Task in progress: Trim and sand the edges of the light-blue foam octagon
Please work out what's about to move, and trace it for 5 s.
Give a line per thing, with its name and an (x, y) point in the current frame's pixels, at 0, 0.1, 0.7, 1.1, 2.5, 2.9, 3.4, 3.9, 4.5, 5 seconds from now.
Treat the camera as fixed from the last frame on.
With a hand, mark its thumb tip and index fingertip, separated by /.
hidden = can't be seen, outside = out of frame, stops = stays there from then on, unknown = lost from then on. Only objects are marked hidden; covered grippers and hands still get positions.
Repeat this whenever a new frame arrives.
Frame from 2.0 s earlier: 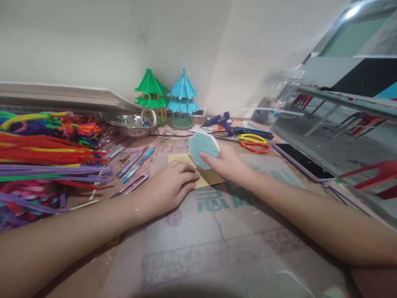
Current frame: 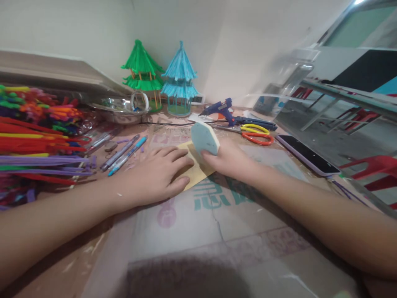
light-blue foam octagon: (204, 141) (201, 136) (211, 147) (204, 141) (220, 124) (201, 136) (197, 136) (185, 132) (198, 139) (205, 141)
left hand: (188, 178)/(191, 167) (188, 178)/(191, 167) (187, 179)/(192, 166) (187, 179)/(192, 165) (186, 180)/(191, 165) (191, 166)/(188, 160) (179, 148)/(184, 162) (186, 159)/(191, 146) (181, 149)/(185, 159) (189, 174)/(192, 168)
right hand: (202, 152)/(203, 154) (200, 149)/(200, 151) (205, 159)/(205, 161) (201, 153)/(199, 155) (207, 130)/(212, 139) (197, 144)/(199, 151) (194, 149)/(191, 156) (206, 131)/(205, 139) (202, 139)/(200, 142) (204, 146)/(198, 122)

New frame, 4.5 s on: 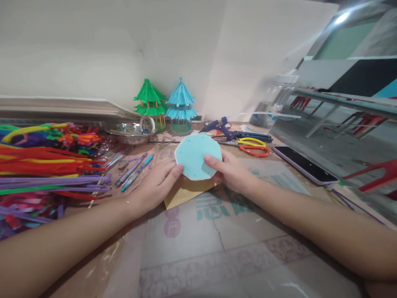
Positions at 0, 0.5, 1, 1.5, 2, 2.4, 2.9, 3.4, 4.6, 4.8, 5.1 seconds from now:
light-blue foam octagon: (198, 156) (206, 157) (208, 164) (211, 167) (209, 165) (205, 161) (201, 149) (198, 157) (200, 155) (206, 156) (206, 154)
left hand: (185, 166)/(189, 174) (193, 187)/(196, 181) (195, 192)/(195, 182) (195, 190)/(194, 181) (194, 190)/(193, 182) (194, 190)/(193, 180) (192, 190)/(193, 180) (191, 176)/(188, 169) (187, 169)/(181, 175) (186, 173)/(182, 169) (183, 186)/(179, 185)
right hand: (201, 157)/(201, 159) (205, 161)/(199, 141) (206, 170)/(196, 146) (208, 170)/(197, 146) (206, 168)/(195, 146) (204, 166)/(194, 144) (197, 150)/(194, 143) (197, 156)/(198, 162) (193, 165)/(199, 169) (196, 163)/(204, 165) (200, 159)/(207, 164)

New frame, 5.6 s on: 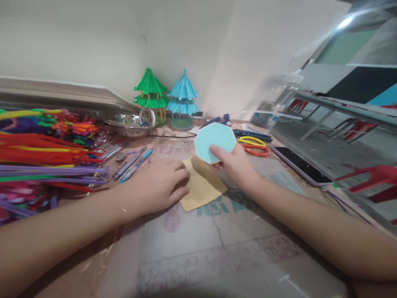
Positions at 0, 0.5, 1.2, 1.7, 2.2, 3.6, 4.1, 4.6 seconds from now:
light-blue foam octagon: (215, 143) (209, 152) (201, 153) (196, 151) (206, 146) (201, 150) (210, 141) (197, 148)
left hand: (189, 187)/(184, 185) (192, 189)/(184, 181) (192, 191)/(186, 179) (192, 190)/(184, 180) (192, 190)/(186, 179) (191, 189)/(184, 180) (192, 189)/(187, 176) (189, 169)/(186, 163)
right hand: (209, 148)/(215, 152) (208, 158)/(209, 158) (197, 161)/(194, 159) (198, 165)/(190, 157) (199, 147)/(201, 146) (202, 158)/(196, 150) (204, 142)/(209, 145) (198, 153)/(196, 162)

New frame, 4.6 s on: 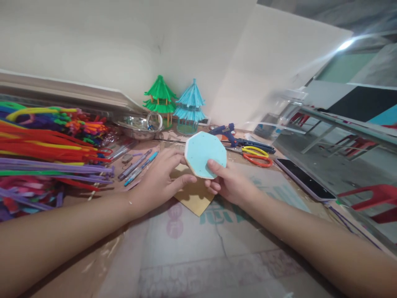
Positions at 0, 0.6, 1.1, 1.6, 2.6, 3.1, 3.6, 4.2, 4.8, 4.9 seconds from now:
light-blue foam octagon: (205, 155) (206, 152) (209, 151) (206, 156) (201, 165) (214, 147) (206, 155) (204, 156) (204, 158) (201, 158)
left hand: (196, 174)/(193, 168) (188, 161)/(185, 175) (192, 166)/(183, 175) (196, 186)/(195, 181) (195, 191)/(194, 188) (195, 184)/(193, 182) (193, 168)/(192, 176) (189, 163)/(187, 177) (178, 148)/(177, 162) (186, 154)/(179, 168)
right hand: (207, 159)/(202, 168) (202, 166)/(197, 174) (203, 165)/(198, 175) unknown

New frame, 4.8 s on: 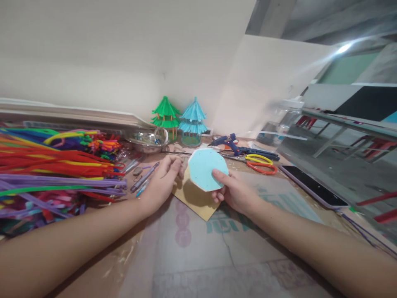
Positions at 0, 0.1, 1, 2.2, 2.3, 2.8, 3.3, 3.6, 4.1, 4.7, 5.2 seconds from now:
light-blue foam octagon: (208, 169) (205, 169) (221, 155) (213, 160) (214, 159) (212, 163) (211, 167) (208, 163) (205, 169) (203, 173) (203, 165)
left hand: (183, 161)/(183, 173) (191, 166)/(186, 179) (183, 180)/(194, 181) (196, 199)/(198, 190) (197, 199)/(198, 190) (198, 201)/(199, 189) (198, 183)/(196, 178) (198, 180)/(190, 177) (189, 171)/(186, 181) (186, 166)/(182, 182) (187, 167)/(184, 179)
right hand: (210, 171)/(210, 184) (209, 171)/(209, 184) (216, 158)/(220, 173) (209, 167)/(211, 171) (210, 168)/(211, 172) (210, 171)/(210, 171) (212, 165)/(212, 169) (205, 171)/(207, 177) (204, 175)/(204, 183) (202, 177)/(203, 186) (197, 179)/(203, 188)

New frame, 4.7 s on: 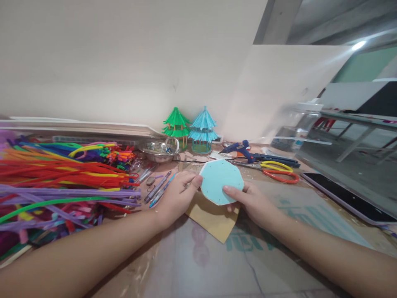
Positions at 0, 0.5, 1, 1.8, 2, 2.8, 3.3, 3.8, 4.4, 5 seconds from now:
light-blue foam octagon: (221, 182) (219, 174) (215, 191) (235, 170) (243, 163) (247, 146) (190, 106) (191, 108) (213, 118) (251, 164)
small pink thread snips: (157, 207) (157, 207) (157, 207) (157, 207) (157, 207) (157, 207) (157, 207) (157, 207) (187, 176) (322, 142)
left hand: (203, 176)/(198, 192) (203, 176)/(200, 188) (206, 183)/(205, 185) (189, 152)/(198, 136) (179, 151)/(184, 130) (256, 143)/(243, 141) (185, 112)/(181, 92) (182, 114)/(187, 83) (213, 100)/(203, 104) (256, 156)/(245, 153)
right hand: (220, 188)/(221, 196) (214, 189)/(221, 198) (252, 163)/(248, 164) (245, 164)/(243, 168) (252, 157)/(246, 156) (262, 142)/(254, 133) (241, 189)/(225, 182) (170, 219)/(162, 217) (193, 175)/(182, 183) (273, 148)/(273, 164)

